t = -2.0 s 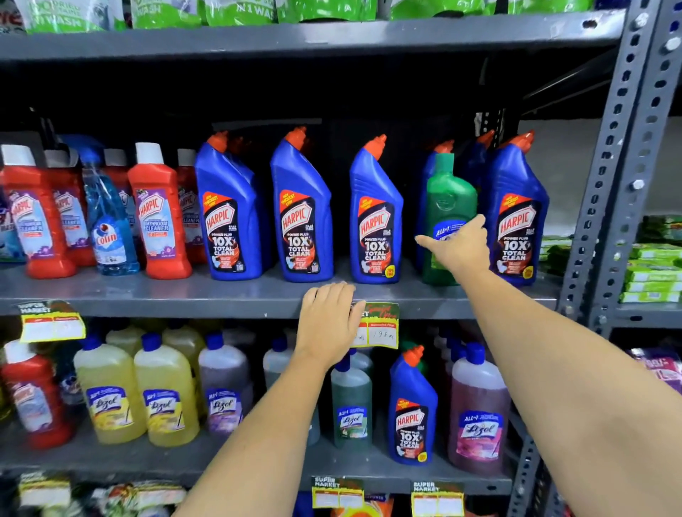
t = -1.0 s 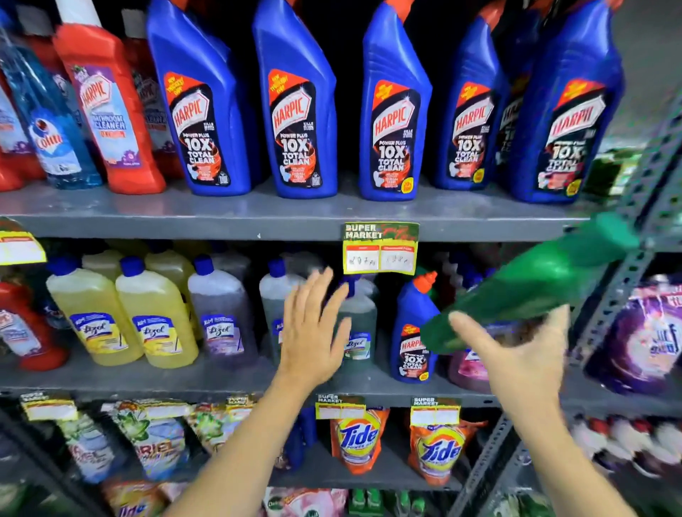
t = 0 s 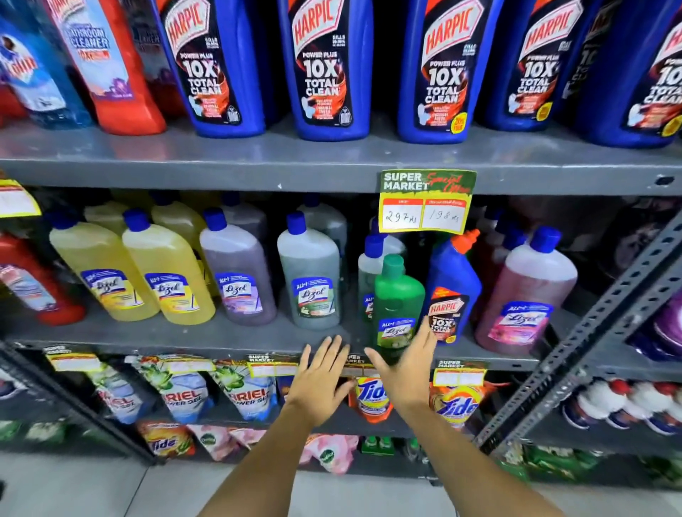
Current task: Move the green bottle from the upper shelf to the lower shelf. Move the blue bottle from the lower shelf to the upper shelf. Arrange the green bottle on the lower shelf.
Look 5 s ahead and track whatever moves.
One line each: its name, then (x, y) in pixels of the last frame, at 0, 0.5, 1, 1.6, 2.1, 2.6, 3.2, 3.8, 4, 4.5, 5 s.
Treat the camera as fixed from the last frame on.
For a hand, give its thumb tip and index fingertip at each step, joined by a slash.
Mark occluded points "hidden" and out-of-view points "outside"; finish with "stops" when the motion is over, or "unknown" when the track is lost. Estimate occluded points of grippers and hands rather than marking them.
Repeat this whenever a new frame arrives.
blue Harpic bottle: (452, 290) (452, 288) (459, 299) outside (589, 5) (577, 9) (578, 12) (575, 11) (576, 11) (567, 37) (567, 37)
left hand: (352, 378)/(341, 358) (356, 377)/(345, 341) (359, 380)/(346, 341) (392, 176)/(385, 123) (395, 175)/(377, 158) (395, 175)/(380, 156) (395, 176)/(381, 158) (393, 176)/(379, 156) (393, 176)/(378, 158) (364, 267)/(359, 237) (369, 373)/(350, 335)
right hand: (367, 347)/(420, 317) (422, 312)/(474, 285) (425, 318)/(477, 300) (598, 122)/outside (513, 55)/(596, 37) (485, 113)/(619, 27) (496, 105)/(596, 69) (498, 104)/(586, 71) (499, 102)/(591, 69) (468, 251)/(477, 235) (365, 321)/(434, 288)

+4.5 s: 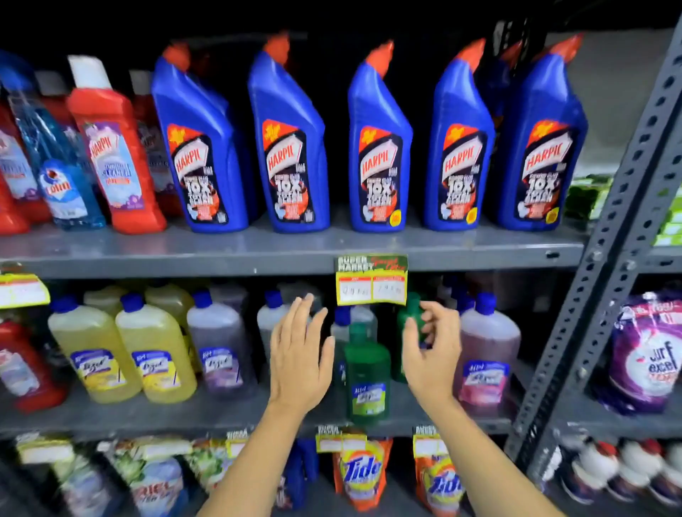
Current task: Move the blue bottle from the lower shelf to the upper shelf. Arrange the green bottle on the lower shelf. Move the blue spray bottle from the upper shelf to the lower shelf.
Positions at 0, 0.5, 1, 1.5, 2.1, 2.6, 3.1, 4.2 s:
green Lizol bottle: (368, 375) (365, 368) (400, 361) (421, 357) (416, 357) (417, 358) (407, 368) hidden
left hand: (328, 336)/(324, 310) (342, 442)/(327, 406) (343, 447)/(328, 410) (343, 447)/(328, 409) (341, 446)/(327, 408) (339, 435)/(329, 408) (207, 380)/(204, 373) outside
right hand: (412, 318)/(419, 304) (337, 389)/(399, 353) (372, 385)/(420, 361) (393, 383)/(437, 357) (391, 381)/(433, 354) (389, 400)/(439, 379) (236, 337)/(233, 303) (26, 205)/(31, 176)

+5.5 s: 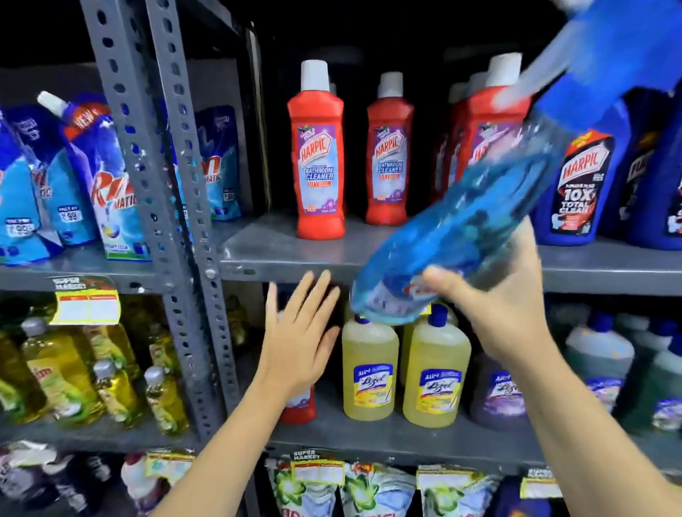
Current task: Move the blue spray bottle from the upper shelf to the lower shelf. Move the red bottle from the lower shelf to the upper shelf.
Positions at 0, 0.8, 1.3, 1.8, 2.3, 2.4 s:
blue Colin spray bottle: (485, 197) (373, 380) stops
red Harpic bottle: (299, 403) (299, 403) (299, 403) (299, 403) (291, 371) (287, 370)
left hand: (335, 324)/(335, 287) (330, 467)/(325, 441) (323, 476)/(315, 458) (325, 473)/(315, 454) (325, 475)/(323, 432) (328, 477)/(324, 434)
right hand: (420, 274)/(470, 218) (363, 417)/(382, 381) (370, 408)/(397, 383) (288, 384)/(327, 341) (284, 387)/(299, 363) (282, 387)/(294, 361)

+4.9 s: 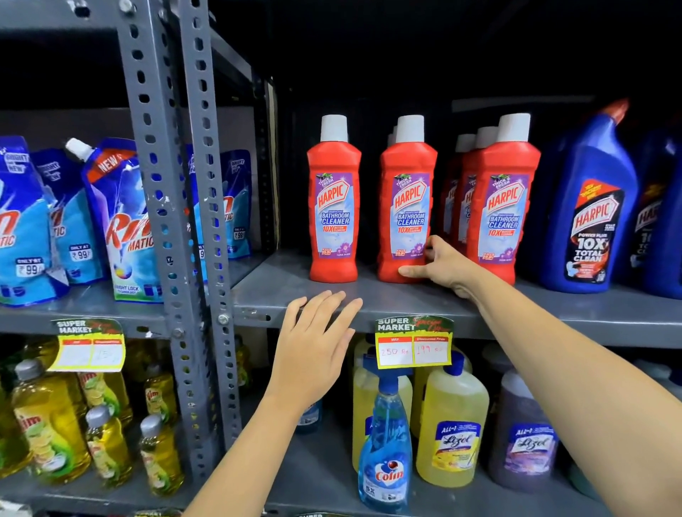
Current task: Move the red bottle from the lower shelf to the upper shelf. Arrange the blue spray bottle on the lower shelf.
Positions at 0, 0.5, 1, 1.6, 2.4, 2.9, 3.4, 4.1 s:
blue Colin spray bottle: (386, 437) (386, 437) (386, 437) (381, 432) (317, 416) (299, 400) (292, 404) (294, 404)
red Harpic bottle: (407, 203) (407, 203) (405, 223) stops
left hand: (345, 326)/(353, 298) (344, 326)/(352, 299) (318, 431)/(321, 395) outside/(304, 507) outside/(298, 493) outside/(295, 491) stops
right hand: (400, 273)/(412, 248) (397, 272)/(411, 246) (447, 375)/(451, 371) (376, 475)/(388, 432) (312, 454)/(335, 433) (299, 438)/(313, 414) (291, 439)/(310, 404) (291, 442)/(310, 407)

